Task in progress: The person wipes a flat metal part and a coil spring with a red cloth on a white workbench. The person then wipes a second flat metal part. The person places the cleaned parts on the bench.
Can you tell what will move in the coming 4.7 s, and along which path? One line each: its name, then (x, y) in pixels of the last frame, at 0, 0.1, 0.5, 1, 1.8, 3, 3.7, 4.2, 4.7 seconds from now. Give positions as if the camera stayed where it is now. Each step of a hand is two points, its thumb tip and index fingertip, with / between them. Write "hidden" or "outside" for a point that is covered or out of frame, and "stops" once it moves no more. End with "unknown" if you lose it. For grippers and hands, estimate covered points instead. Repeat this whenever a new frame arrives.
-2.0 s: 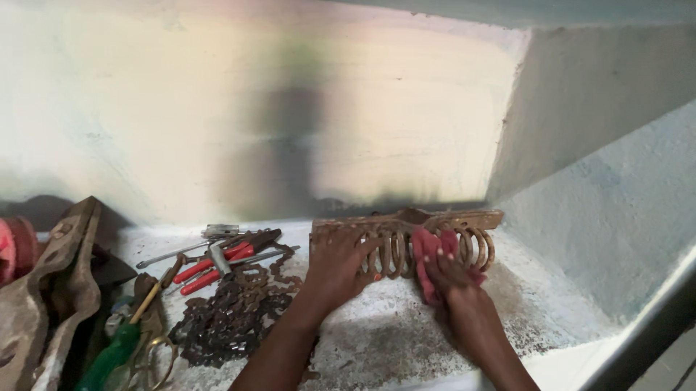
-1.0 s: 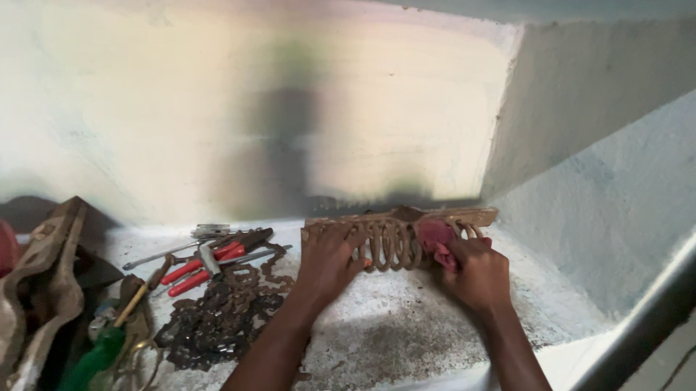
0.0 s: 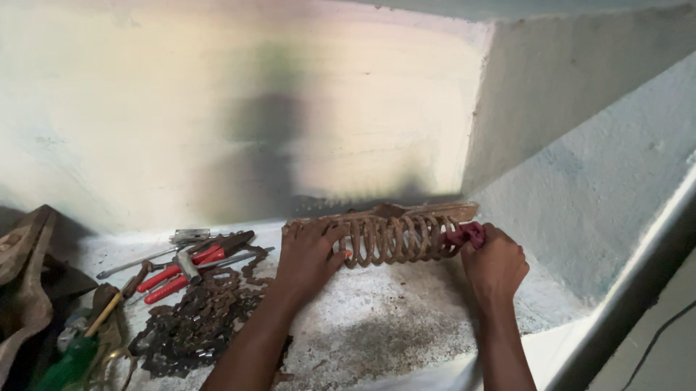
red cloth: (465, 235) (457, 232) (433, 234) (429, 233) (445, 233) (393, 273) (339, 264) (296, 248) (325, 217)
left hand: (346, 257)/(343, 230) (346, 257)/(343, 230) (345, 256)/(342, 230) (345, 255)/(341, 229) (343, 255)/(341, 227) (332, 238)/(332, 222) (300, 229)/(300, 221) (271, 208)/(302, 222) (284, 215)/(291, 214)
right hand: (474, 238)/(476, 235) (467, 233)/(456, 229) (445, 248)/(431, 227) (442, 248)/(429, 221) (449, 247)/(446, 227) (399, 276)/(389, 274) (372, 299)/(352, 278) (315, 274)/(286, 239) (359, 247)/(328, 217)

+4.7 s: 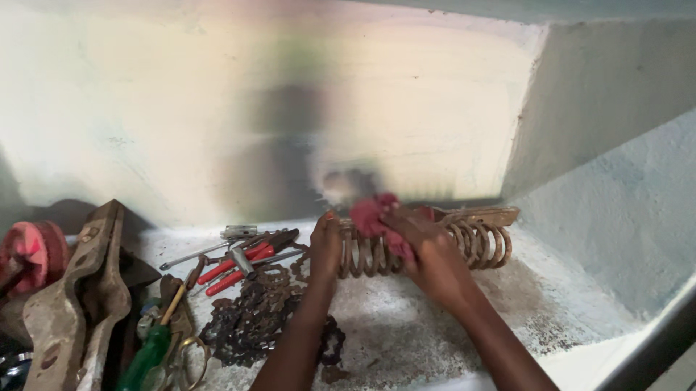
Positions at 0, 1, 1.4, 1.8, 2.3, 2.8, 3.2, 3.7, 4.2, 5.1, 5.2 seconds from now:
red cloth: (377, 218) (384, 235) (464, 242) (405, 252) (524, 245) (518, 260) (517, 272) (428, 302) (400, 284) (364, 255) (363, 251)
rusty coil spring: (421, 249) (430, 262) stops
left hand: (333, 214)/(338, 213) (350, 227)/(346, 223) (354, 230)/(350, 228) (354, 234)/(354, 236) (351, 234)/(349, 235) (348, 232)/(354, 237) (350, 232)/(354, 239) (352, 232)/(355, 237) (352, 233)/(353, 236) (336, 216)/(360, 229) (332, 208)/(368, 229)
right hand: (409, 248)/(380, 219) (419, 259)/(396, 235) (490, 269)/(467, 241) (388, 275)/(370, 256) (534, 262)/(521, 241) (515, 289)/(512, 250) (535, 286)/(513, 243) (443, 331)/(426, 297) (408, 324)/(395, 292) (383, 271)/(361, 253) (369, 272)/(361, 273)

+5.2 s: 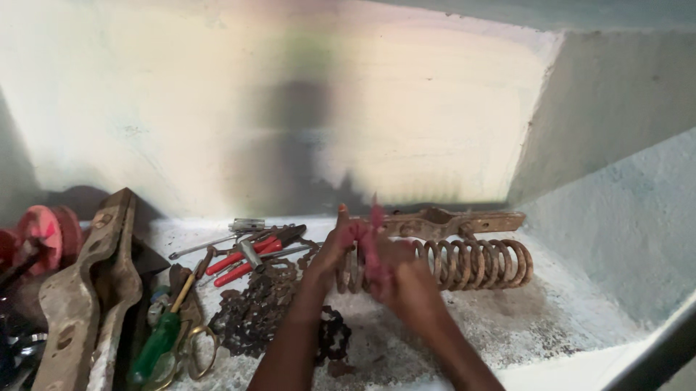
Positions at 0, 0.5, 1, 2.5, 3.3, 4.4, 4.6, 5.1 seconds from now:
red cloth: (371, 250) (387, 284) (397, 274) (437, 274) (451, 235) (473, 255) (476, 268) (490, 255)
rusty coil spring: (435, 266) (434, 267) (440, 267) (437, 264) (433, 253) stops
left hand: (341, 207)/(376, 229) (360, 212)/(353, 213) (365, 228)/(361, 232) (378, 223)/(370, 214) (402, 262)/(400, 232) stops
right hand: (377, 271)/(368, 272) (412, 306)/(391, 291) (415, 319)/(388, 291) (442, 313)/(432, 276) (469, 268)/(452, 235) (477, 298)/(465, 263) (499, 287)/(491, 290) (504, 300)/(484, 261)

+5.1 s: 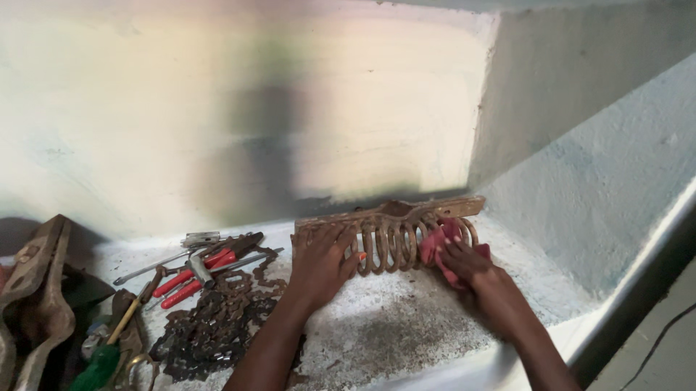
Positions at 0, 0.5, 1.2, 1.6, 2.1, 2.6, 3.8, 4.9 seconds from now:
red cloth: (444, 244) (441, 227) (375, 238) (391, 276) (381, 261) (479, 247) (480, 174) (482, 183)
rusty coil spring: (388, 245) (386, 245) (386, 247) (388, 246) (387, 249) (389, 255) (401, 190) (405, 188)
left hand: (359, 256)/(351, 231) (358, 255)/(350, 227) (358, 257)/(351, 226) (360, 259)/(352, 228) (359, 262)/(352, 229) (351, 259)/(309, 226) (354, 188)/(347, 188) (365, 198)/(347, 195)
right hand: (460, 288)/(438, 252) (450, 251)/(448, 221) (397, 249)/(377, 223) (423, 295)/(396, 269) (393, 293)/(379, 266) (467, 249)/(475, 262) (477, 173)/(475, 193) (475, 184)/(479, 194)

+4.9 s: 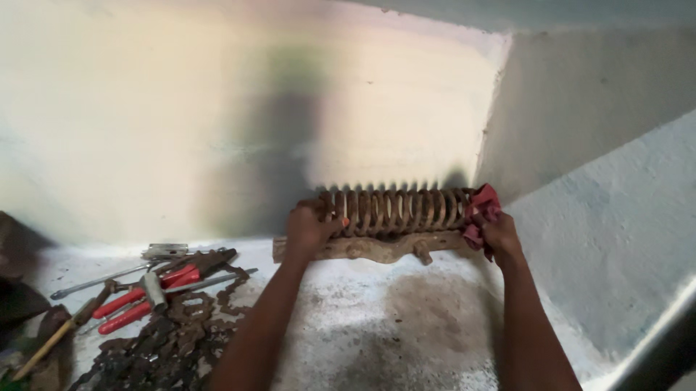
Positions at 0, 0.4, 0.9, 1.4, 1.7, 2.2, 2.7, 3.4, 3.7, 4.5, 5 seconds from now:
red cloth: (482, 212) (484, 215) (478, 217) (483, 223) (484, 223) (505, 194) (450, 216) (386, 198) (357, 219) (372, 197) (380, 203)
left hand: (347, 220)/(328, 215) (349, 218)/(328, 218) (343, 224)/(323, 218) (344, 216)/(318, 232) (338, 207)/(318, 219) (340, 205)/(321, 209) (336, 209)/(323, 213) (327, 224)/(313, 207) (302, 233)/(313, 208) (314, 226)/(317, 210) (315, 235)/(317, 224)
right hand: (474, 212)/(478, 224) (475, 212)/(479, 222) (471, 216)/(475, 223) (473, 223)/(475, 219) (475, 222)/(478, 216) (507, 199)/(508, 202) (451, 220)/(450, 210) (388, 218)/(382, 189) (370, 261)/(346, 239) (374, 239)/(363, 204) (386, 234)/(376, 198)

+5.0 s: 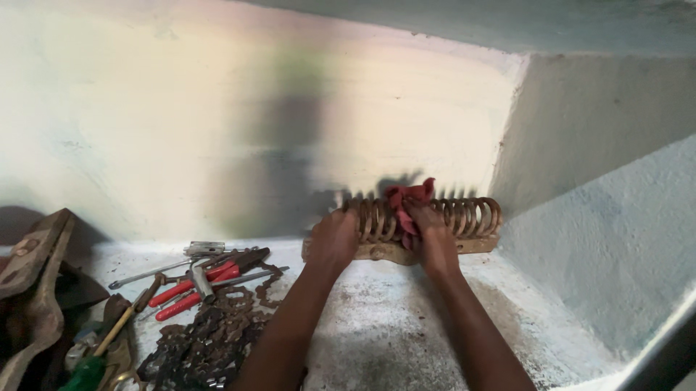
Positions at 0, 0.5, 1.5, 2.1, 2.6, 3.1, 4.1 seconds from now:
red cloth: (410, 203) (435, 197) (419, 224) (302, 229) (120, 255) (78, 271) (92, 237)
two-plate metal clamp: (24, 302) (24, 302) (24, 302) (24, 302) (24, 302) (22, 322) (32, 301)
left hand: (349, 231)/(351, 221) (353, 235)/(354, 203) (341, 233)/(342, 181) (208, 290)/(196, 264) outside outside/(88, 387) outside/(88, 390)
right hand: (414, 232)/(407, 199) (443, 219)/(439, 193) (412, 223)/(416, 204) (285, 230)/(313, 229) (80, 231)/(129, 240) (26, 253)/(70, 258) (62, 225)/(81, 223)

